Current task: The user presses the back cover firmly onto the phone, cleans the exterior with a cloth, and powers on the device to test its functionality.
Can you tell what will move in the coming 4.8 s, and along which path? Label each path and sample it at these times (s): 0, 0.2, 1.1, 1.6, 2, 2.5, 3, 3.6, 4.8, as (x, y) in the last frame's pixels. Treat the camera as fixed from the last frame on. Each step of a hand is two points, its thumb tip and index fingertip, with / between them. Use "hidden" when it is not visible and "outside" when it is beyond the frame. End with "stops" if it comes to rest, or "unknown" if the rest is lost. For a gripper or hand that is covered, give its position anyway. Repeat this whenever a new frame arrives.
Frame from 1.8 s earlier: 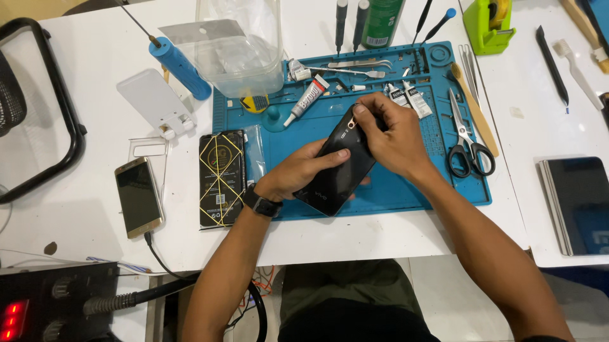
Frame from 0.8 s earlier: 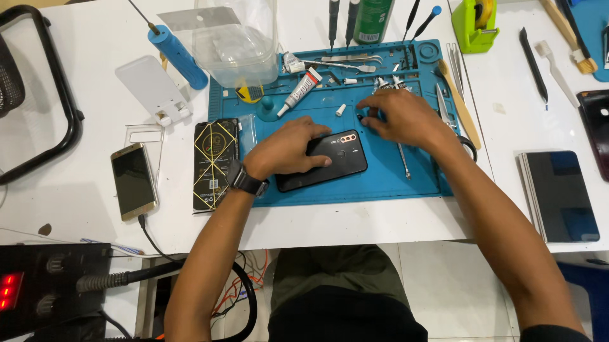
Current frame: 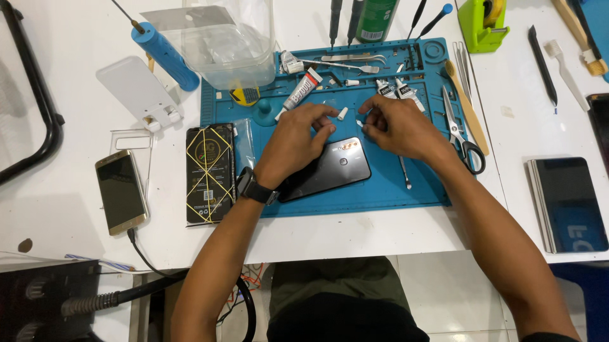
black-and-white glue tube: (409, 94) (409, 94) (407, 92) (394, 90) (373, 127) (373, 129) (372, 130) (373, 130) (387, 125)
left hand: (333, 134)/(337, 121) (335, 129)/(324, 129) (316, 109)/(314, 88) (345, 196)/(334, 148) (346, 196)/(335, 146) (346, 196)/(334, 145) (346, 195)/(334, 145) (346, 196)/(334, 145) (347, 194)/(344, 129)
right hand: (369, 135)/(363, 119) (369, 135)/(362, 121) (414, 109)/(418, 98) (393, 98)/(392, 95) (373, 130)/(372, 130) (372, 132)/(373, 134) (371, 131)/(373, 135) (373, 134)/(374, 136) (390, 123)/(391, 128)

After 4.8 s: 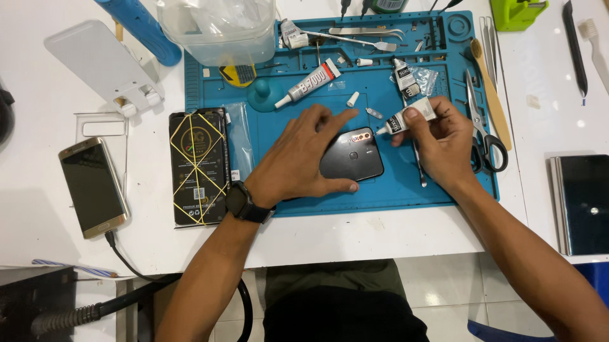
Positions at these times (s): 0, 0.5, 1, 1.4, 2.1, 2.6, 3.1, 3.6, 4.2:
black-and-white glue tube: (407, 117) (403, 118) (397, 120) (397, 121) (437, 112) (414, 106) (335, 86) (338, 107) (352, 124)
white glue tube cap: (352, 99) (352, 99) (352, 99) (352, 99) (352, 99) (352, 99) (352, 99) (394, 84) (395, 97)
left hand: (358, 195)/(358, 120) (371, 209)/(323, 197) (373, 208)/(328, 196) (371, 207)/(329, 197) (380, 235)/(369, 235) (399, 153)/(385, 104) (357, 93)/(331, 53) (359, 113)/(355, 89) (373, 131)/(367, 101)
right hand: (409, 114)/(408, 119) (405, 118)/(407, 123) (395, 121)/(398, 125) (396, 122)/(398, 126) (446, 115)/(438, 110) (419, 118)/(424, 111) (378, 113)/(368, 104) (394, 95)/(391, 80) (401, 102)/(387, 98)

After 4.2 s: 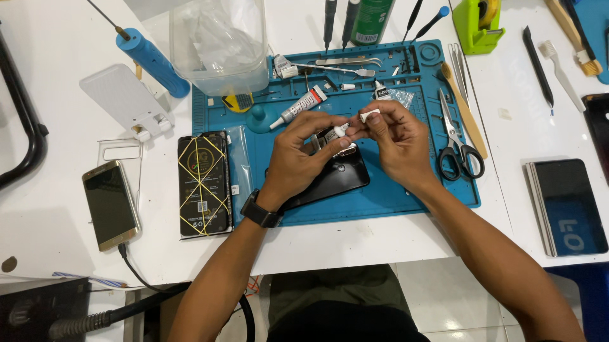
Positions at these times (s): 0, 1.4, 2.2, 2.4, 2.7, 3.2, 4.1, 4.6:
black-and-white glue tube: (329, 139) (330, 140) (334, 102) (339, 100) (333, 102) stops
white glue tube cap: (369, 116) (362, 125) (348, 99) stops
small camera lens cover: hidden hidden (358, 129) (359, 131) (357, 119) (350, 128) (349, 140) (355, 145)
left hand: (349, 144)/(342, 120) (346, 145)/(349, 126) (341, 116)/(343, 95) (348, 115)/(347, 89) (348, 136)/(354, 114) (353, 137)/(353, 121) (346, 146)/(355, 131) (345, 153)/(355, 138)
right hand: (372, 119)/(361, 116) (358, 129)/(353, 124) (364, 136)/(364, 131) (364, 138)/(364, 134) (366, 132)/(360, 127) (360, 136)/(356, 124) (359, 154)/(363, 141) (362, 145)/(357, 140)

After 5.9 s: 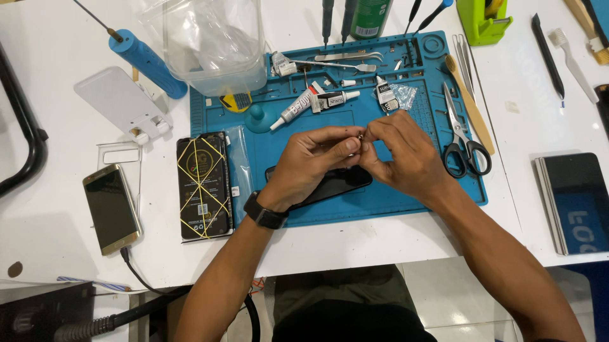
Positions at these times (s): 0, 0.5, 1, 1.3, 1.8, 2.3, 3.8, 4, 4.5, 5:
small camera lens cover: (361, 139) (354, 138) (331, 114) (327, 112) (332, 119) (347, 132) (349, 151) stops
left hand: (357, 148)/(362, 134) (348, 138)/(355, 127) (326, 121)/(334, 110) (323, 117)/(328, 105) (332, 122)/(333, 107) (346, 131)/(348, 124) (343, 160)/(346, 151) (345, 160)/(349, 152) stops
right hand: (368, 138)/(362, 140) (361, 145)/(358, 144) (366, 146)/(364, 146) (409, 115)/(408, 113) (411, 105)/(412, 97) (362, 140)/(352, 143) (373, 150)/(374, 148) (372, 153)/(370, 150) (369, 160)/(364, 155) (372, 159)/(362, 156)

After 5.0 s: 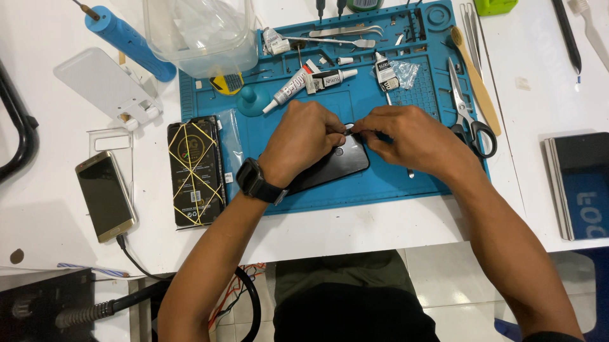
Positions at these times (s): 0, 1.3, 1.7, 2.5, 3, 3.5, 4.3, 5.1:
black smartphone: (321, 165) (321, 165) (321, 165) (321, 165) (324, 159) (334, 137) (342, 144) (335, 144)
small camera lens cover: (348, 131) (344, 131) (345, 131) (346, 130) (344, 131) (348, 109) (328, 104) (316, 104)
left hand: (343, 143)/(349, 135) (336, 137)/(334, 134) (336, 134)/(335, 133) (335, 134)/(336, 132) (336, 191)/(325, 132) (347, 169)/(328, 114) (324, 116)/(329, 102) (308, 110)/(317, 107)
right hand: (368, 142)/(358, 138) (368, 143)/(361, 142) (366, 145)/(359, 141) (366, 144)/(359, 140) (365, 143)/(360, 136) (355, 128)/(343, 114) (345, 121)/(348, 118) (342, 122)/(343, 107)

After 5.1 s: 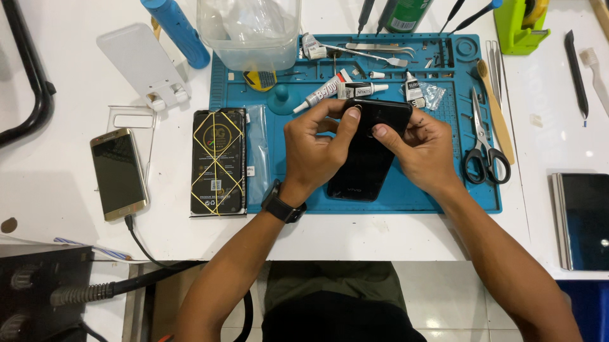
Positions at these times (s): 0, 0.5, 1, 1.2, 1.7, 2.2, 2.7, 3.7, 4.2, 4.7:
small camera lens cover: (356, 109) (355, 109) (354, 111) (355, 110) (357, 112) (362, 112) (360, 116) (368, 118) (364, 117) (362, 117)
left hand: (352, 113)/(359, 112) (351, 111)/(356, 112) (349, 115)/(355, 110) (352, 116)/(356, 110) (345, 131)/(356, 104) (351, 134)/(358, 106) (350, 135)/(355, 106) (353, 138)/(360, 105) (348, 134)/(356, 106) (347, 127)/(357, 108)
right hand: (375, 130)/(377, 117) (375, 133)/(376, 118) (373, 132)/(375, 117) (374, 131)/(375, 116) (380, 130)/(379, 114) (369, 133)/(383, 118) (382, 133)/(387, 109) (411, 102)/(392, 93) (370, 113)/(371, 97) (377, 104)/(368, 98)

